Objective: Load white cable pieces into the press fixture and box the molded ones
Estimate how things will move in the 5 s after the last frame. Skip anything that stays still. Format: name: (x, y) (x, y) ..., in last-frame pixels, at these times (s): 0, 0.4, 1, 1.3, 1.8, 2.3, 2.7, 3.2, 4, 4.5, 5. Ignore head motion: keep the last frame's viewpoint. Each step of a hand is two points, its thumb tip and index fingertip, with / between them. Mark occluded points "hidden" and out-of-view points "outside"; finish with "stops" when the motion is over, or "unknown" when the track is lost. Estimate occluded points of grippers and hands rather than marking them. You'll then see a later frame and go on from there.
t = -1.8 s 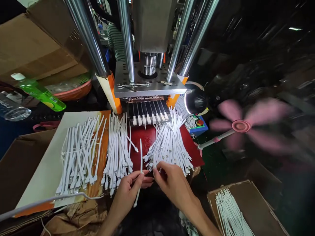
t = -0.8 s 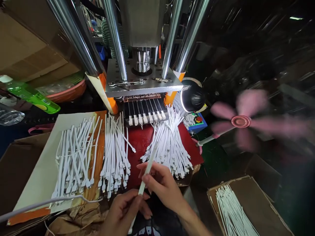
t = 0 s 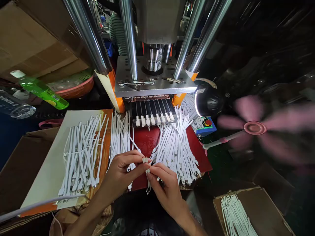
white flat cable piece: (145, 164) (139, 166) (138, 110) (138, 106) (137, 104) (137, 107) stops
white flat cable piece: (148, 173) (143, 164) (140, 109) (140, 105) (141, 104) (142, 107) stops
white flat cable piece: hidden hidden hidden hidden hidden hidden hidden (146, 160) (152, 166) (149, 167) (141, 156)
white flat cable piece: hidden hidden hidden hidden hidden hidden (132, 162) (143, 176) (153, 164) (153, 164) (143, 156)
left hand: (149, 163)/(151, 166) (144, 150)/(140, 156) (131, 105)/(132, 102) (136, 125)/(141, 119) (145, 124)/(144, 112) (133, 115)/(133, 108) (128, 170)/(135, 165) (145, 174)/(151, 177) (154, 158)/(156, 161) (152, 157)/(154, 160) (141, 139)/(142, 144)
right hand: (149, 172)/(143, 175) (138, 174)/(142, 180) (134, 108)/(143, 114) (139, 106)/(140, 110) (148, 112)/(142, 108) (142, 129)/(142, 130) (145, 185)/(146, 187) (148, 221)/(155, 227) (149, 176)/(148, 184) (149, 172)/(147, 177) (142, 182)/(143, 187)

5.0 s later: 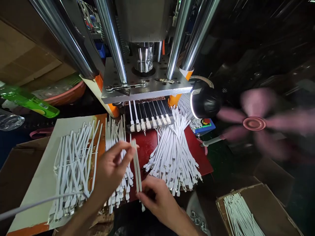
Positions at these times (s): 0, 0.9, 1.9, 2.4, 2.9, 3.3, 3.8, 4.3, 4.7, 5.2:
white flat cable piece: (135, 167) (141, 110) (142, 117) (140, 110) stops
white flat cable piece: (138, 167) (146, 111) (147, 114) (145, 110) stops
white flat cable piece: hidden (130, 144) (130, 144) (129, 147) (155, 202) (161, 198) (150, 187) (144, 167) (148, 149) (158, 113)
white flat cable piece: hidden hidden hidden (173, 141) (162, 169) (162, 166) (152, 180) (146, 166) (149, 148) (161, 113)
left hand: (135, 148)/(136, 153) (142, 129)/(146, 121) (141, 103)/(142, 106) (127, 158)/(128, 164) (159, 171)/(162, 178) (163, 205)/(160, 222) (155, 168)/(152, 175) (145, 148)/(143, 154) (145, 117)/(143, 120) (148, 106)/(148, 109)
right hand: (139, 195)/(141, 201) (141, 106)/(143, 108) (147, 99)/(144, 98) (174, 151)/(179, 160) (165, 191)/(169, 202) (158, 180)/(161, 189) (148, 184)/(155, 199) (146, 193)/(151, 199) (155, 179)/(155, 182) (160, 127)/(168, 132)

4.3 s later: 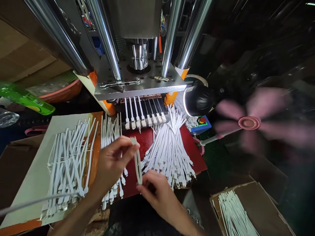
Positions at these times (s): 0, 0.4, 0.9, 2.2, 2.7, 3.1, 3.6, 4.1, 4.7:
white flat cable piece: (136, 163) (140, 144) (152, 110) hidden (148, 110) (146, 107) stops
white flat cable piece: (139, 162) (143, 144) (156, 110) hidden (152, 108) (151, 106) stops
white flat cable piece: hidden hidden hidden hidden hidden (115, 143) (130, 167) (159, 175) (157, 183)
white flat cable piece: hidden hidden hidden hidden hidden (172, 137) (167, 138) (169, 156) (162, 162)
left hand: (138, 144)/(136, 150) (140, 114)/(137, 117) (144, 103)/(143, 106) (152, 113)/(150, 104) (148, 99)/(148, 98) (116, 150)/(113, 156) (132, 158)/(132, 168) (162, 157)/(166, 163) (158, 181)/(159, 174)
right hand: (139, 188)/(144, 194) (148, 174)/(147, 177) (154, 124)/(162, 129) (154, 101)/(150, 100) (154, 98)/(149, 95) (175, 148)/(176, 153) (172, 148)/(173, 153) (169, 168)/(169, 176) (156, 172)/(154, 178)

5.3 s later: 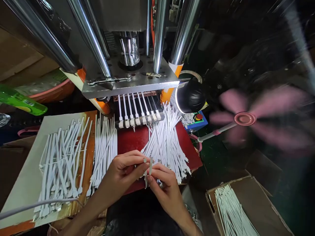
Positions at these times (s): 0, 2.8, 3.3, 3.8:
white flat cable piece: (146, 172) (151, 109) (150, 103) (150, 103)
white flat cable piece: (151, 168) (156, 107) (154, 102) (154, 102)
left hand: (148, 163)/(151, 170) (152, 96)/(151, 100) unknown

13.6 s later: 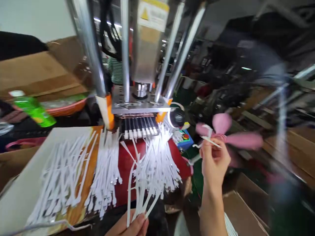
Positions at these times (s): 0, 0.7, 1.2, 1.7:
bunch of molded white cables: hidden (112, 219) (47, 176) (47, 176)
right hand: (200, 142)/(199, 144) (124, 216)/(109, 204) (80, 159)/(88, 153) (156, 157)/(160, 162)

